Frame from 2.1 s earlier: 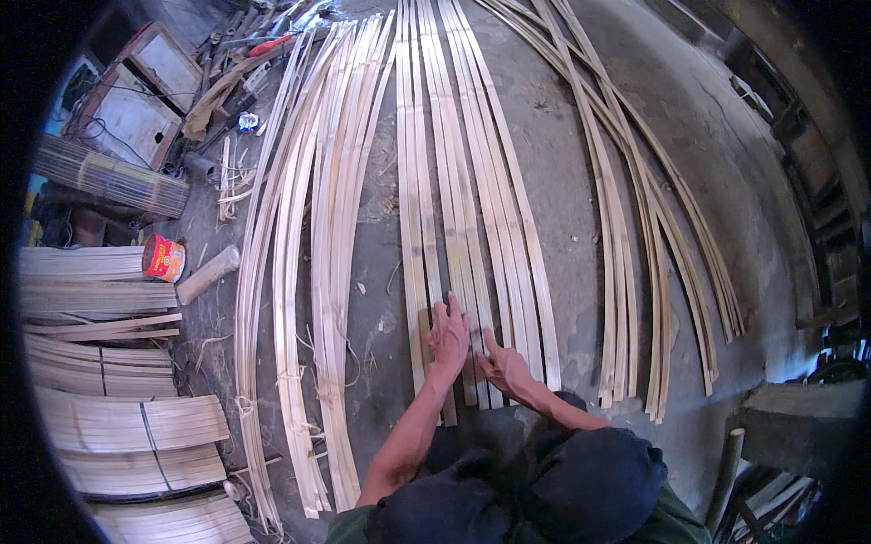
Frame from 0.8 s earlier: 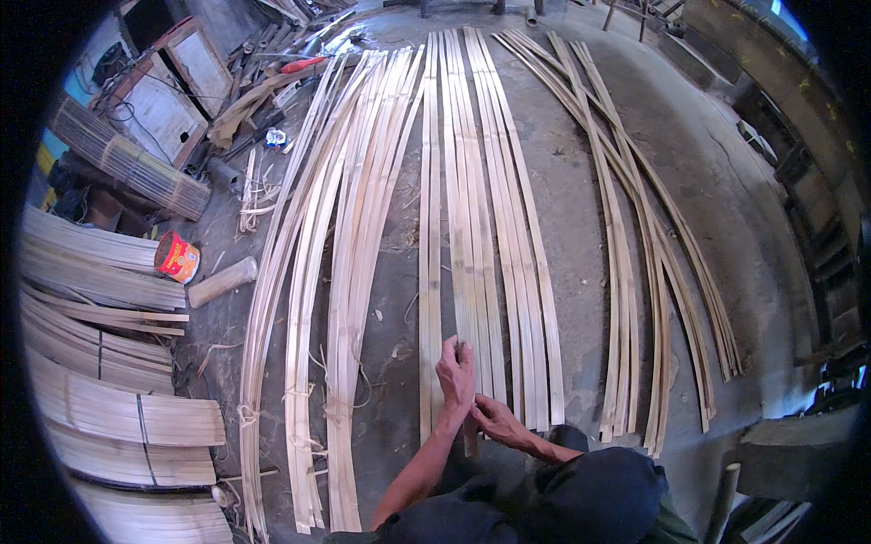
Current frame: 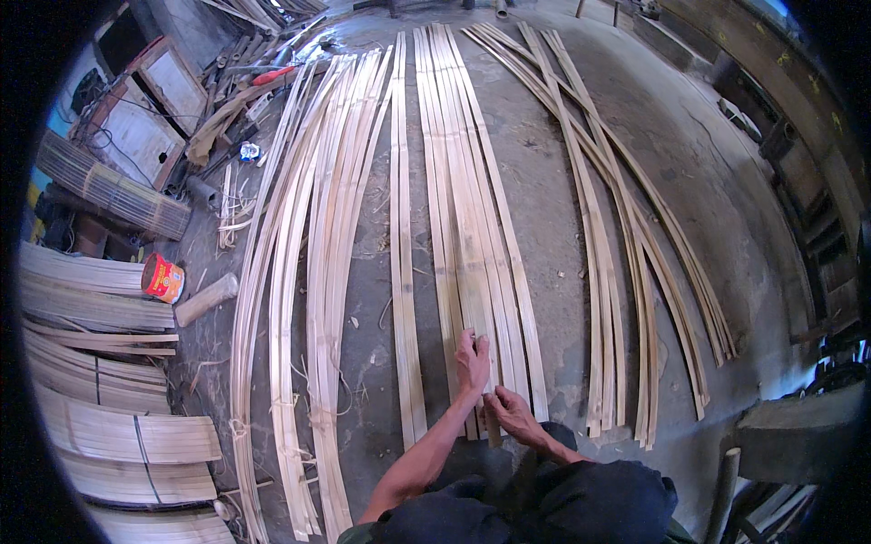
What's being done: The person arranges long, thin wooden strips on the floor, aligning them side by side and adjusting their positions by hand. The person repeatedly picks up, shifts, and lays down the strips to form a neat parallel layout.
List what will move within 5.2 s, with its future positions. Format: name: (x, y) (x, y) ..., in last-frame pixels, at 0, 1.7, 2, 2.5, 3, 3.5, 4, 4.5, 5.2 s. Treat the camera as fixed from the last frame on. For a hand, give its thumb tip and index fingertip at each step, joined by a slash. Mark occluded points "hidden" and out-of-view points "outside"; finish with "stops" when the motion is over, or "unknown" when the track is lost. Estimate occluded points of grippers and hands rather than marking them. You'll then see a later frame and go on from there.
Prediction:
long thin bamboo strip: (437, 234) (437, 234) (431, 234) (427, 236) (425, 237) (428, 238) (421, 234) (419, 237) (425, 225)
long thin bamboo strip: (448, 234) (448, 234) (448, 234) (437, 236) (434, 237) (437, 238) (429, 233) stops
left hand: (484, 336)/(472, 332) (482, 353)/(466, 324) (462, 354)/(442, 329) (456, 356)/(442, 337) (449, 355)/(430, 335) (449, 359)/(444, 357) (442, 349)/(431, 344) (412, 360)/(395, 351) (435, 319)/(442, 324)
right hand: (487, 397)/(490, 400) (484, 401)/(489, 370) (468, 408)/(469, 381) (462, 401)/(471, 366) (451, 398)/(472, 366) (461, 404)/(476, 368) (455, 392)/(471, 353) (461, 399)/(467, 373) (456, 411)/(455, 379)

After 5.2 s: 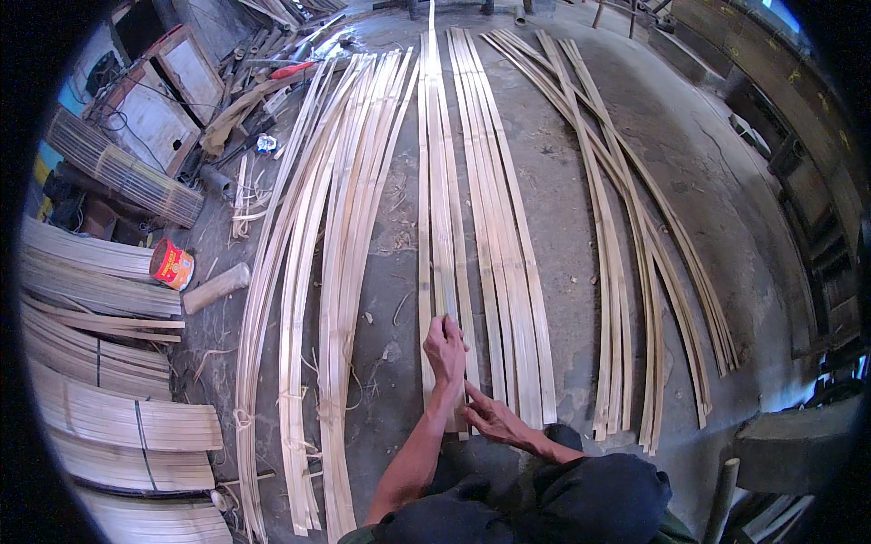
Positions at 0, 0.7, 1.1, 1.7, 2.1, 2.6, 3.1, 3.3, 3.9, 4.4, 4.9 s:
long thin bamboo strip: (441, 224) (469, 233) (467, 233) (465, 233) (518, 228) (539, 241) (532, 239) (525, 238) (532, 260) (532, 239) (532, 234)
left hand: (449, 318)/(455, 323) (477, 325)/(480, 333) (478, 327)/(482, 336) (481, 335)/(471, 326) (529, 333)/(521, 320) (545, 390)/(541, 353) (532, 372)/(527, 342) (526, 370)/(522, 340) (524, 371)/(520, 339) (524, 363)/(518, 336) (492, 327)/(478, 311)
right hand: (465, 410)/(465, 378) (482, 416)/(487, 384) (485, 416)/(490, 384) (487, 421)/(491, 387) (532, 389)/(540, 364) (560, 374)/(566, 355) (544, 384)/(550, 361) (533, 390)/(539, 364) (536, 392)/(542, 367) (539, 390)/(552, 364) (491, 390)/(501, 361)

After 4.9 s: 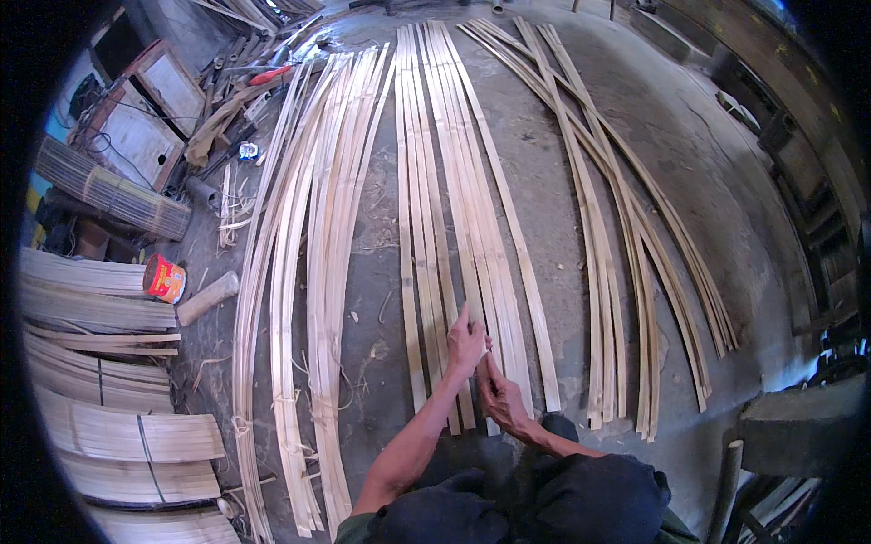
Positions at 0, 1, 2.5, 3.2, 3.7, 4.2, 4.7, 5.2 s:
long thin bamboo strip: (404, 228) (404, 228) (370, 251) (369, 242) stops
long thin bamboo strip: (461, 228) (452, 228) (432, 243) (432, 226) (432, 231) (436, 239) (437, 243) (443, 239)
long thin bamboo strip: (429, 228) (429, 228) (429, 228) (408, 230) (404, 236) (411, 240) stops
left hand: (478, 320)/(464, 305) (473, 340)/(455, 320) (414, 362)/(395, 347) (422, 335)/(406, 321) (424, 340)/(408, 323) (428, 343)/(412, 322) (437, 355)/(426, 331) (450, 358)/(439, 333)
right hand: (481, 383)/(489, 354) (475, 402)/(481, 367) (463, 398)/(462, 376) (467, 403)/(466, 381) (468, 402)/(467, 382) (459, 408)/(456, 380) (449, 416)/(445, 385) (461, 404)/(464, 375)

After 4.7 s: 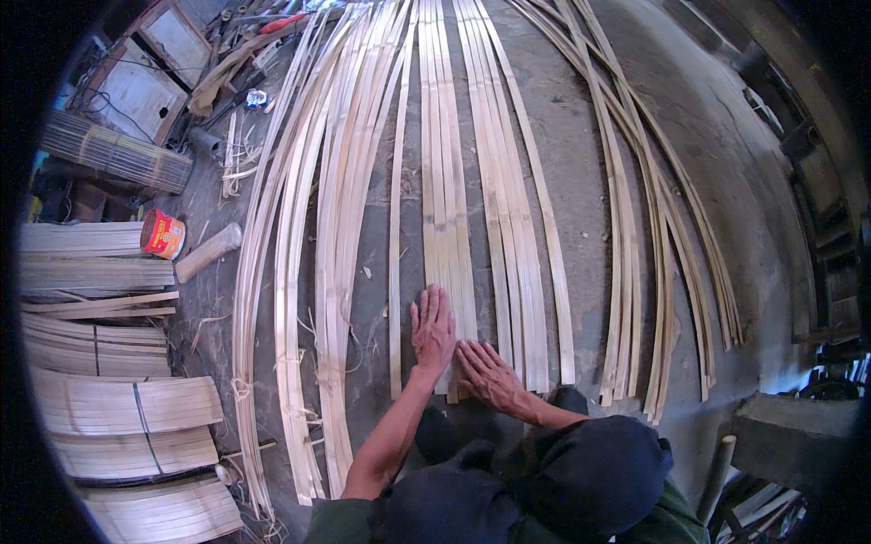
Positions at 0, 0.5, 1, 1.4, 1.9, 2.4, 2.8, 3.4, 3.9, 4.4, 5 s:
long thin bamboo strip: (461, 197) (469, 194) (468, 198) (471, 200) (469, 191) (479, 184) (490, 188) (472, 190) (470, 191) (502, 191) (533, 193)
long thin bamboo strip: (450, 197) (450, 197) (456, 199) (455, 201) (457, 190) (471, 184) (471, 187) (455, 188) stops
left hand: (452, 316)/(442, 290) (467, 320)/(457, 292) (456, 319)/(449, 293) (458, 318)/(449, 293) (456, 318)/(450, 294) (484, 316)/(464, 291) (488, 315)/(467, 288) (485, 293)/(467, 276) (485, 297)/(468, 279) (519, 284)/(500, 260) (510, 313)/(503, 291)
right hand: (462, 382)/(460, 348) (475, 369)/(480, 339) (468, 369)/(467, 361) (467, 369)/(468, 364) (465, 360)/(474, 360) (497, 344)/(498, 352) (499, 338)/(501, 347) (483, 352)/(479, 360) (482, 358)/(486, 363) (514, 349)/(512, 344) (544, 349)/(546, 335)

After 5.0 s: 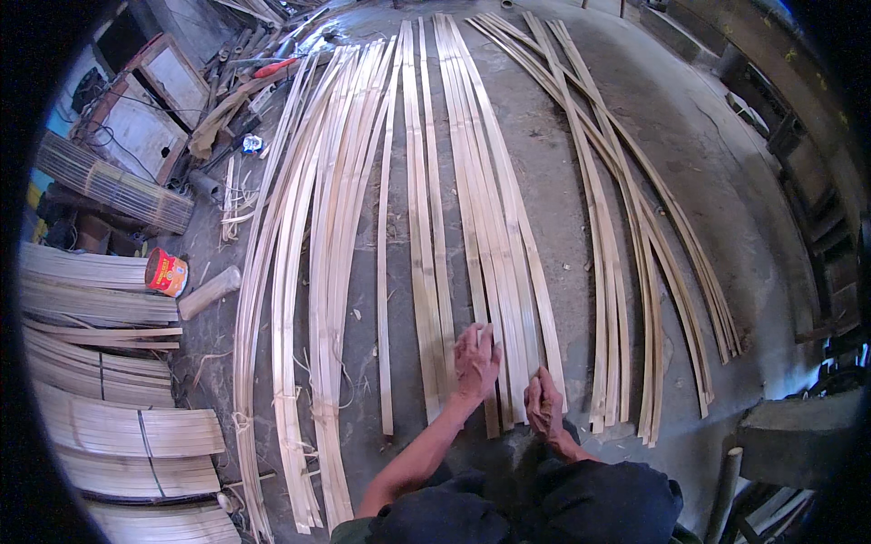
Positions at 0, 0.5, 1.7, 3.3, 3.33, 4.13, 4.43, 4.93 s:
long thin bamboo strip: (438, 228) (438, 230) (431, 228) (419, 235) stops
long thin bamboo strip: (470, 228) (460, 230) (442, 228) (429, 245) (429, 245) (433, 234) stops
left hand: (496, 347)/(488, 327) (456, 344)/(440, 323) (446, 336)/(429, 317) (420, 336)/(407, 317) (420, 336)/(407, 317) (428, 346)/(416, 322) (436, 351)/(424, 328) (442, 353)/(435, 330)
right hand: (531, 380)/(534, 367) (476, 385)/(483, 360) (471, 392)/(476, 362) (452, 409)/(443, 396) (452, 409)/(443, 396) (442, 386)/(438, 358) (447, 395)/(444, 366) (451, 393)/(448, 367)

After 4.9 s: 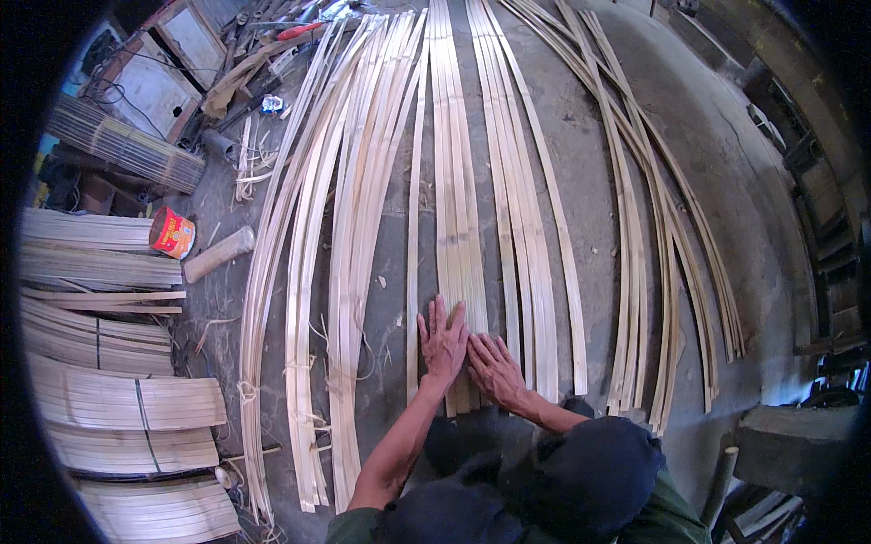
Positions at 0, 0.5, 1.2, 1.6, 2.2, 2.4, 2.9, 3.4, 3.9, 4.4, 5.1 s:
long thin bamboo strip: (472, 201) (472, 201) (473, 200) (473, 201) (474, 199) (477, 199) (486, 202) (493, 201) (493, 213) (497, 209) (493, 201)
left hand: (465, 328)/(459, 303) (469, 331)/(456, 307) (471, 330)/(461, 308) (470, 332)/(460, 309) (467, 331)/(461, 311) (471, 329)/(462, 311) (496, 306)/(481, 291) (503, 314)/(486, 290) stops
right hand: (472, 369)/(471, 342) (482, 347)/(490, 329) (483, 342)/(490, 319) (479, 350)/(493, 317) (475, 352)/(496, 315) (482, 345)/(503, 314) (488, 348)/(502, 320) (495, 355)/(509, 319) (492, 362)/(507, 321) stops

